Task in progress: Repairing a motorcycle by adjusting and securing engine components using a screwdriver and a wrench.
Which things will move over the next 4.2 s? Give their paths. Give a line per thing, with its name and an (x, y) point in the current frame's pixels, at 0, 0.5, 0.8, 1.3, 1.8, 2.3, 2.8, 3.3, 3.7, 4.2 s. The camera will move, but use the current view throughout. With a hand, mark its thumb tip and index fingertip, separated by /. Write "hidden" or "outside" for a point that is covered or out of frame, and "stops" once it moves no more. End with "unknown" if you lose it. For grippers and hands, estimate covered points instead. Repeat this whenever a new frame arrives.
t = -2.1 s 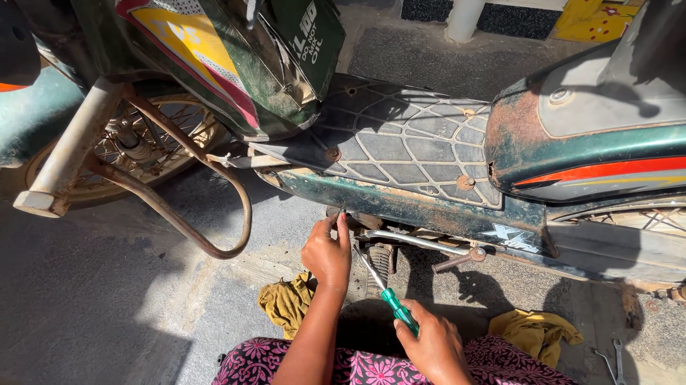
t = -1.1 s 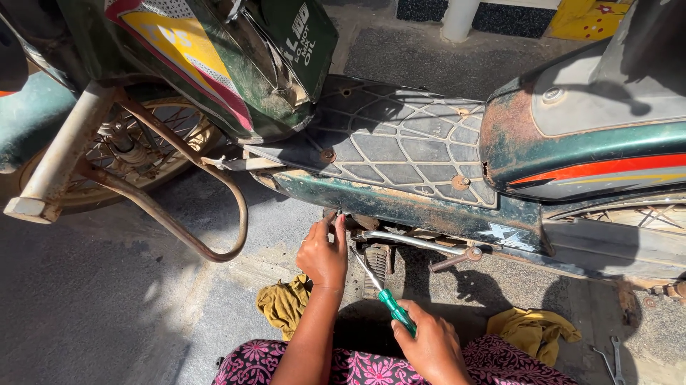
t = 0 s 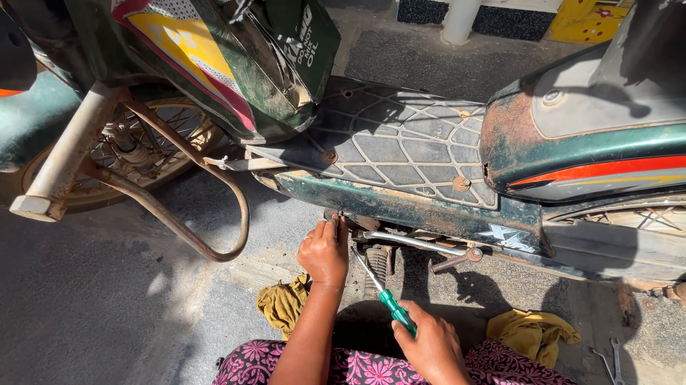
green-handled screwdriver: (384, 293) (384, 295) (384, 294) (383, 295) (384, 295) (374, 283) (368, 270) stops
left hand: (340, 218)/(334, 220) (338, 217)/(333, 218) (341, 219)/(335, 218) (339, 217)/(334, 217) (341, 216)/(335, 219) (317, 259)/(313, 252) (323, 258)/(321, 256) (325, 263)/(324, 259) stops
right hand: (395, 325)/(401, 307) (394, 326)/(400, 307) (395, 326)/(400, 307) (394, 327)/(400, 309) (394, 325)/(401, 306) (376, 316)/(380, 302) (367, 300)/(376, 285) stops

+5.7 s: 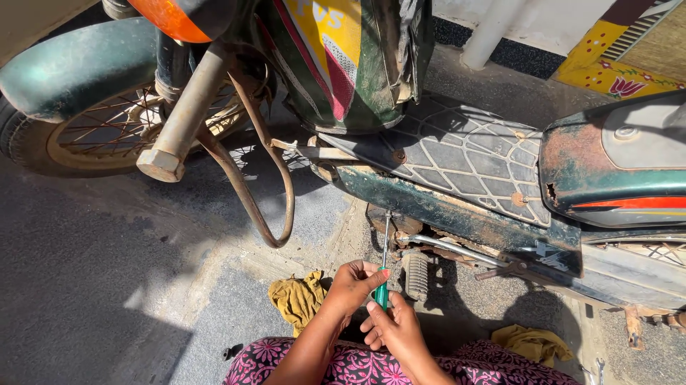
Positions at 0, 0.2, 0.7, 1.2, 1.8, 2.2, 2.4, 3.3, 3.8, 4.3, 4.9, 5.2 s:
green-handled screwdriver: (384, 267) (381, 269) (383, 272) (384, 268) (387, 268) (387, 270) (393, 269) (398, 269) (394, 270) stops
left hand: (386, 272)/(383, 273) (380, 269)/(386, 283) (396, 278)/(380, 282) (383, 264)/(394, 282) (394, 273)/(373, 281) (377, 259)/(372, 265) (375, 258)/(371, 265) (385, 261)/(380, 263) (391, 263)/(389, 274) (399, 272)/(391, 281) (389, 263)/(387, 274) (393, 265)/(395, 279)
right hand: (370, 305)/(370, 303) (369, 304)/(362, 301) (372, 301)/(373, 290) (375, 291)/(367, 289) (380, 288)/(378, 286) (392, 275)/(376, 282) (400, 273)/(381, 278) (394, 278)/(399, 266) (404, 274)/(397, 265) (398, 273)/(390, 272) (388, 288)/(385, 281) (396, 284)/(386, 288)

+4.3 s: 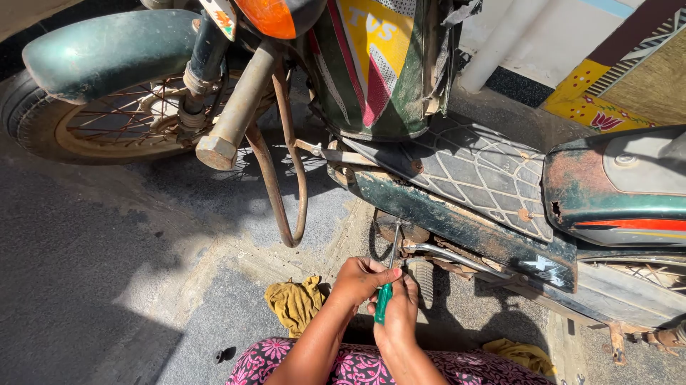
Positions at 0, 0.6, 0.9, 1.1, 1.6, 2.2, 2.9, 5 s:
left hand: (399, 272)/(391, 281) (389, 263)/(386, 274) (393, 266)/(394, 280) (397, 270)/(393, 276) (391, 260)/(390, 283) (402, 275)/(379, 276) (401, 271)/(391, 274) unknown
right hand: (398, 273)/(390, 273) (387, 288)/(384, 282) (394, 285)/(384, 288) (391, 287)/(380, 290) (396, 276)/(387, 288) (381, 291)/(375, 295) (378, 289)/(376, 296) unknown

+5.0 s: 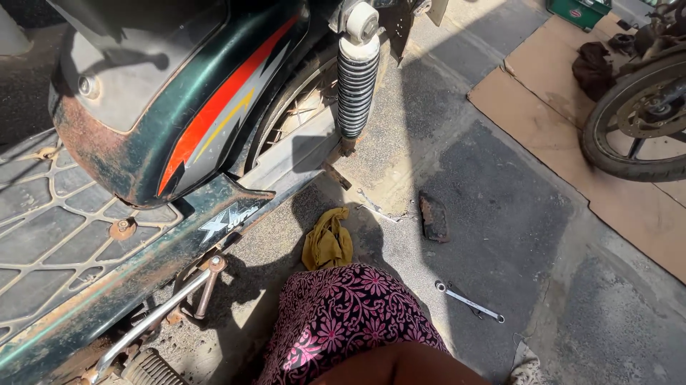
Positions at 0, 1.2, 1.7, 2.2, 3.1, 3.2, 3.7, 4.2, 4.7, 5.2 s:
green-handled screwdriver: hidden hidden hidden outside outside outside outside (171, 377) (170, 375) (171, 363)
small metal screw: hidden hidden hidden (93, 380) (80, 357) (83, 356) (94, 346) (102, 342) (102, 341) (98, 334)

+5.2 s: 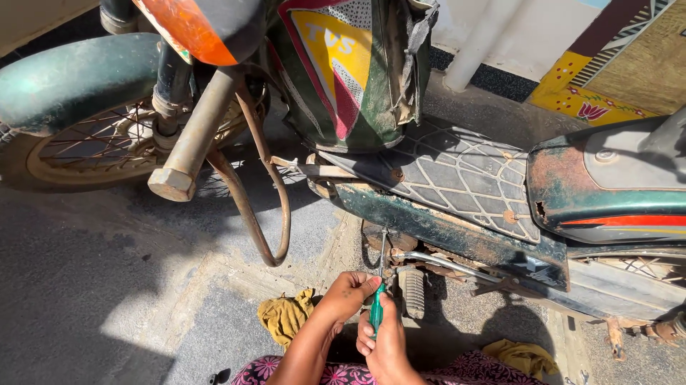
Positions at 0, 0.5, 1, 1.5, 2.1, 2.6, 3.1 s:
green-handled screwdriver: (381, 283) (375, 283) (381, 280) (381, 281) (385, 280) (391, 310) (458, 331)
left hand: (381, 281)/(383, 293) (387, 283)/(361, 271) (364, 263)/(360, 272) (363, 262)/(361, 268) (362, 260)/(359, 266) (362, 252)/(358, 250) (372, 235)/(365, 231)
right hand: (385, 297)/(370, 311) (378, 297)/(369, 304) (387, 289)/(368, 297) (371, 287)/(377, 287) (395, 282)/(375, 281) (386, 319)/(389, 312) (453, 340)/(459, 325)

